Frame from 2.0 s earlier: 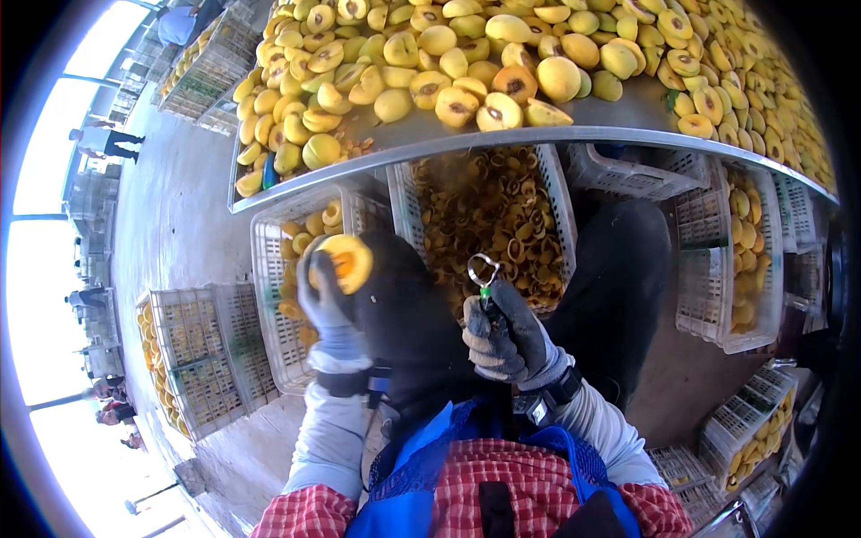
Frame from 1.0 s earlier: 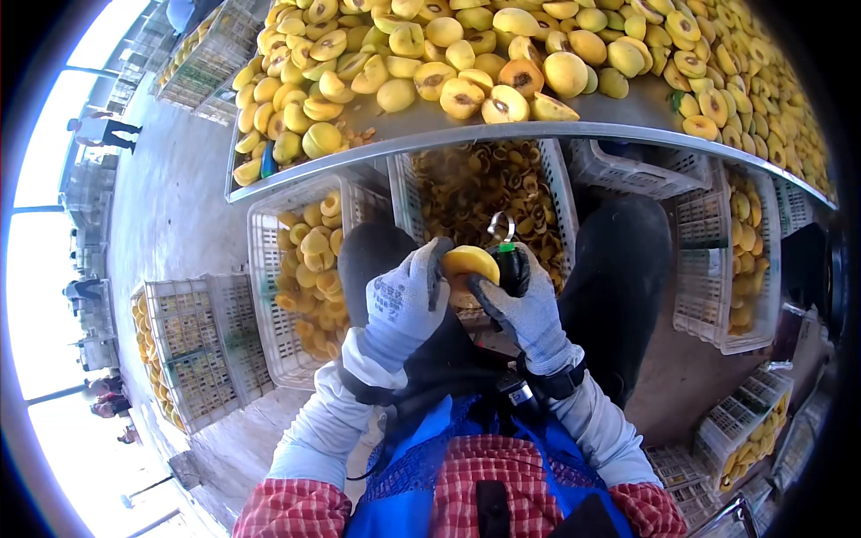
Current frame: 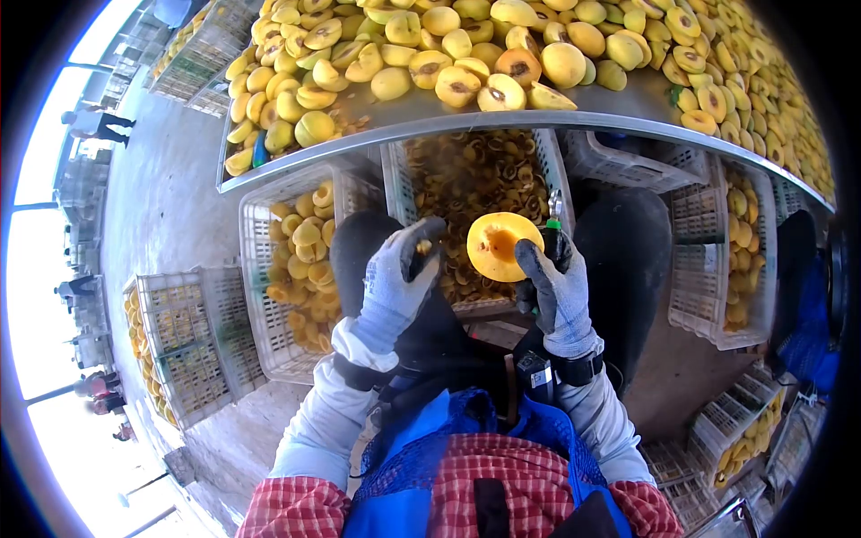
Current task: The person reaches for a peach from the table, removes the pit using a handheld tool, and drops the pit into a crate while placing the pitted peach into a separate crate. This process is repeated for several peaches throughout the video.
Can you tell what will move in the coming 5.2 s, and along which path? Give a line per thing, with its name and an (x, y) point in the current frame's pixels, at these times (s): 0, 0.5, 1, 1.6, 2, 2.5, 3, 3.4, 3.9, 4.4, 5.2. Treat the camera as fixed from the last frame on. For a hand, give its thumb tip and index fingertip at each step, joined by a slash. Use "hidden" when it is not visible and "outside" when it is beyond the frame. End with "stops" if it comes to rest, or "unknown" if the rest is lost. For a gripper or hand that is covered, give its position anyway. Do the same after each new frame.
metal loop pitting tool with green and black handle: (553, 223) (514, 225) (478, 242) (515, 197) (504, 205) (481, 245) (496, 247) (518, 217) (569, 182) (525, 200) (489, 264)
yellow peach half: (504, 246) (468, 259) (302, 268) hidden hidden hidden hidden hidden hidden hidden hidden
yellow peach half: (457, 86) (457, 86) (457, 86) (463, 79) (489, 172) (486, 217) hidden hidden hidden hidden hidden
yellow peach half: (500, 94) (500, 94) (500, 94) (500, 94) (500, 94) (500, 94) (500, 94) (509, 89) (531, 174) (471, 209) (474, 239)
left hand: (438, 267)/(441, 230) (430, 271)/(435, 234) (313, 271)/(292, 252) (474, 88)/(452, 66) (485, 152)/(480, 148) (465, 194)/(484, 193) (301, 232)/(291, 224) (526, 103)/(502, 68) (530, 191)/(553, 126) (463, 182)/(475, 176) (475, 227)/(473, 207)
right hand: (521, 244)/(523, 242) (484, 254)/(491, 237) (468, 267)/(467, 248) (515, 205)/(501, 204) (503, 221)/(506, 210) (489, 264)/(468, 276) (509, 245)/(487, 274) (528, 217)/(497, 246) (565, 192)/(542, 196) (506, 223)/(502, 210) (490, 279)/(468, 270)

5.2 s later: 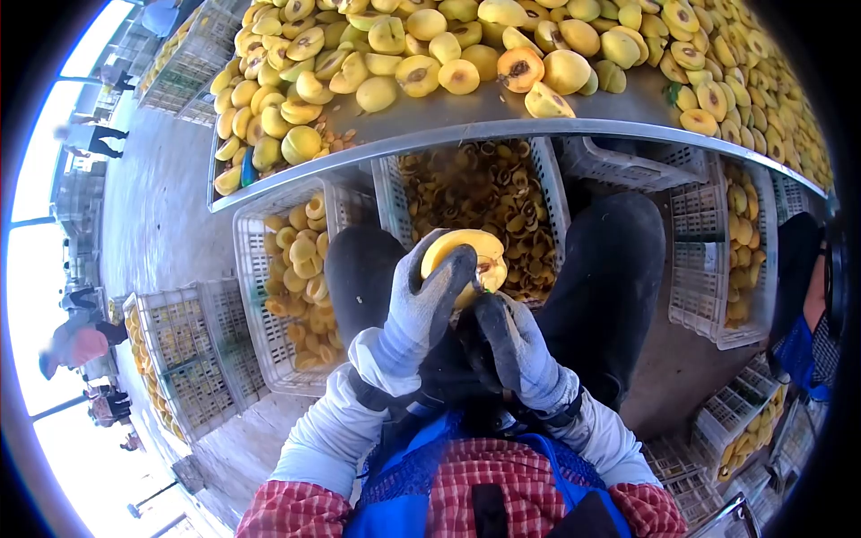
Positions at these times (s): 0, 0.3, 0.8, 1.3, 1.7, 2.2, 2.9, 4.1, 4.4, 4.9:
metal loop pitting tool with green and black handle: (480, 292) (485, 294) (482, 315) (470, 331) (473, 314) (465, 319) (460, 316) (518, 234) (533, 228) (504, 278)
yellow peach half: (465, 264) (469, 264) (471, 276) (466, 284) (471, 275) (474, 285) hidden hidden hidden hidden
yellow peach half: (377, 93) (377, 93) (377, 93) (377, 93) (377, 93) (377, 93) (377, 93) (457, 254) (472, 248) (470, 260)
left hand: (465, 256)/(463, 232) (480, 254)/(477, 218) (492, 283)/(488, 244) (478, 288)/(477, 252) (478, 265)/(487, 255) (446, 262)/(479, 260) (308, 292)/(286, 284) (448, 210)/(474, 212) (453, 216)/(477, 209) (462, 237)/(476, 221)
right hand: (481, 308)/(460, 297) (504, 294)/(461, 320) (499, 307)/(473, 353) (488, 309)/(463, 353) (492, 302)/(467, 347) (483, 306)/(464, 354) (476, 302)/(458, 352) (498, 258)/(507, 237) (506, 250)/(505, 240) (501, 297)/(513, 286)

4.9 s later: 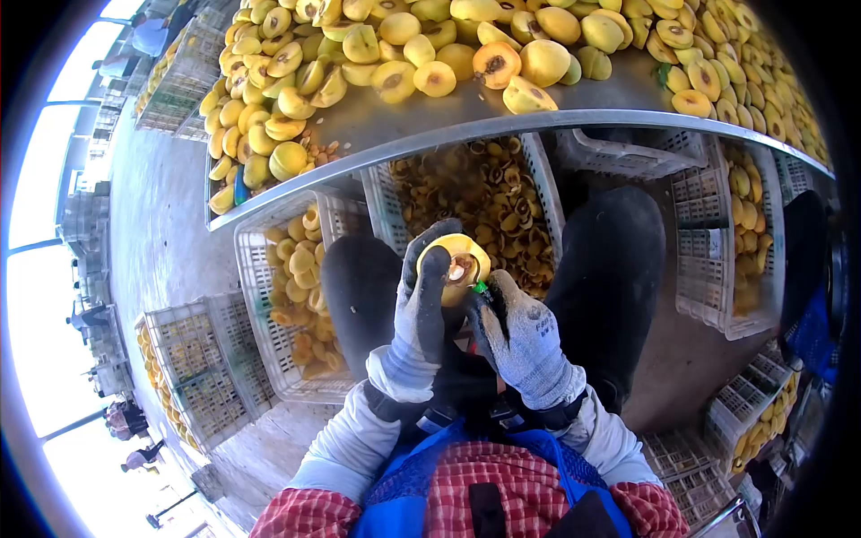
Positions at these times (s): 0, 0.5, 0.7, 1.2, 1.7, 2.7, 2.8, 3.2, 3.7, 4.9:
metal loop pitting tool with green and black handle: (480, 286) (475, 309) (478, 320) (456, 298) (492, 239) (514, 244) (496, 252) (444, 290) (434, 331) (493, 211)
yellow peach half: (455, 266) (474, 279) (489, 281) hidden hidden hidden hidden hidden hidden hidden
yellow peach half: hidden hidden hidden hidden hidden (462, 254) (443, 263) (412, 275) (445, 297) hidden
yellow peach half: hidden hidden hidden hidden hidden (377, 116) (377, 116) (377, 116) (377, 116) (448, 223)
left hand: (431, 250)/(449, 230) (472, 267)/(482, 243) (450, 255)/(486, 251) (316, 239)/(282, 215) outside (449, 270)/(431, 211) (406, 264)/(422, 228) (396, 267)/(408, 246) (410, 279)/(434, 269) (451, 252)/(447, 179)
right hand: (477, 306)/(491, 295) (485, 321)/(458, 339) (498, 307)/(471, 356) (474, 285)/(454, 332) (497, 237)/(476, 264) (488, 267)/(472, 262) (467, 279)/(461, 264) (434, 313)/(453, 289) (446, 318)/(432, 366) (490, 222)/(462, 237)

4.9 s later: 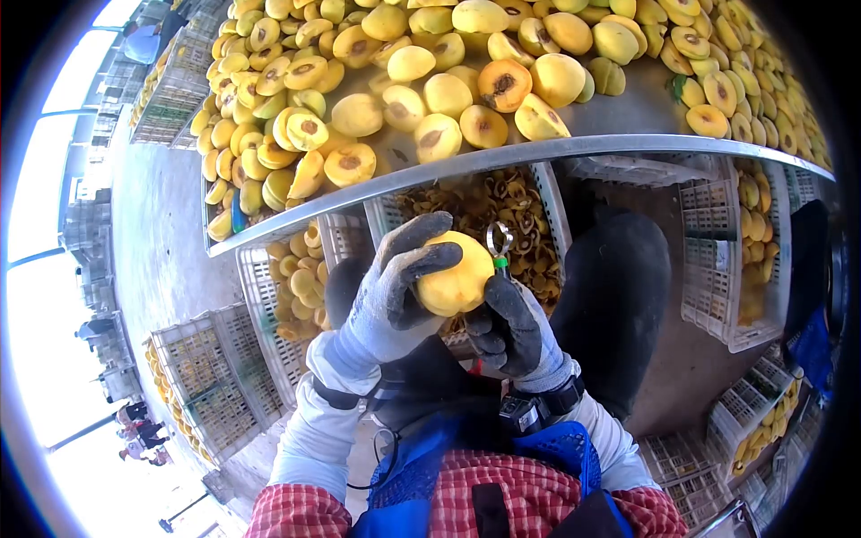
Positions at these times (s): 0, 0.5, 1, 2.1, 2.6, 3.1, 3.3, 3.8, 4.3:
metal loop pitting tool with green and black handle: (500, 262) (477, 298) (485, 262) (454, 340) (451, 368) (455, 353) (430, 345) (465, 266) (466, 290)
yellow peach half: (453, 273) (315, 253) hidden hidden hidden hidden hidden hidden hidden
yellow peach half: (307, 130) (307, 130) (302, 129) (431, 310) (465, 317) (292, 314) hidden hidden hidden
yellow peach half: (307, 175) (307, 175) (307, 175) (307, 175) (307, 175) (307, 175) (307, 175) (373, 225) (413, 315)
left hand: (457, 306)/(453, 241) (288, 263)/(280, 239) (303, 134)/(275, 117) (417, 315)/(423, 282) (434, 307)/(457, 299) (302, 307)/(280, 297) (300, 239)/(268, 220) (375, 257)/(375, 200) (380, 317)/(383, 263)
right hand: (497, 278)/(468, 287) (468, 310)/(456, 294) (478, 269)/(471, 276) (448, 362)/(441, 337) (469, 349)/(451, 402) (469, 339)/(454, 384) (450, 333)/(435, 374) (471, 272)/(448, 302) (448, 319)/(434, 305)

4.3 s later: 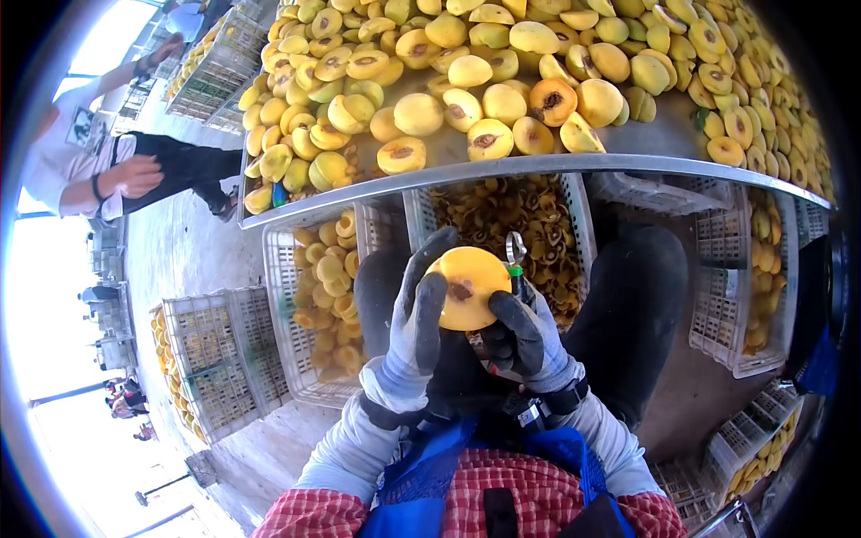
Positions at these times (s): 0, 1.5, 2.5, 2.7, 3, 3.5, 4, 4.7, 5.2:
metal loop pitting tool with green and black handle: (515, 270) (484, 331) (480, 357) (473, 343) (506, 294) (535, 207) (518, 250) (494, 313) (502, 330)
yellow peach half: (467, 288) (469, 310) (334, 310) hidden hidden hidden hidden hidden hidden
yellow peach half: (401, 155) (401, 155) (401, 155) (401, 155) (410, 146) (484, 179) (470, 228) (477, 287) (398, 288)
left hand: (443, 280)/(443, 237) (472, 307)/(474, 281) (323, 304)/(338, 292) (337, 264)/(312, 250) (427, 150)/(390, 128) (465, 163)/(461, 128) (475, 215)/(464, 197) (478, 272)/(489, 248) (380, 283)/(385, 268)
right hand: (498, 294)/(482, 284) (496, 339)/(469, 363) (499, 340)/(481, 393) (493, 329)/(473, 378) (523, 288)/(495, 326) (514, 215)/(511, 206) (509, 266)/(513, 256) (496, 320)/(476, 327) (521, 319)/(496, 364)

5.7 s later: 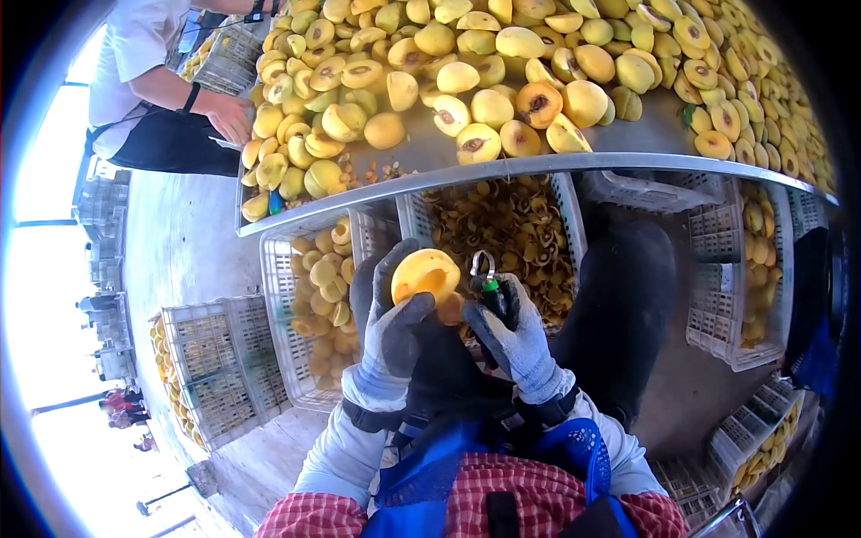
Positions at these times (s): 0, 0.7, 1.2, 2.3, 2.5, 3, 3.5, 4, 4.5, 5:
metal loop pitting tool with green and black handle: (490, 285) (507, 270) (494, 254) (481, 311) (492, 310) (502, 306) (486, 332) (463, 346) (458, 359) (462, 357)
yellow peach half: (343, 121) (343, 119) (428, 227) (450, 285) (455, 290) (484, 279) (481, 294) (457, 307) (454, 316) (467, 314)
left hand: (419, 295)/(407, 252) (354, 136)/(321, 111) (431, 245)/(410, 184) (435, 283)/(442, 268) (448, 292)/(444, 269) (481, 282)/(476, 250) (462, 287)/(483, 269) (434, 301)/(455, 287) (429, 309)/(452, 293) (438, 306)/(459, 299)
right hand: (479, 305)/(480, 291) (500, 277)/(489, 281) (486, 267)/(484, 262) (478, 329)/(487, 315) (480, 337)/(486, 307) (491, 327)/(482, 319) (502, 319)/(480, 366) (478, 331)/(461, 382) (472, 339)/(461, 393) (477, 354)/(462, 390)

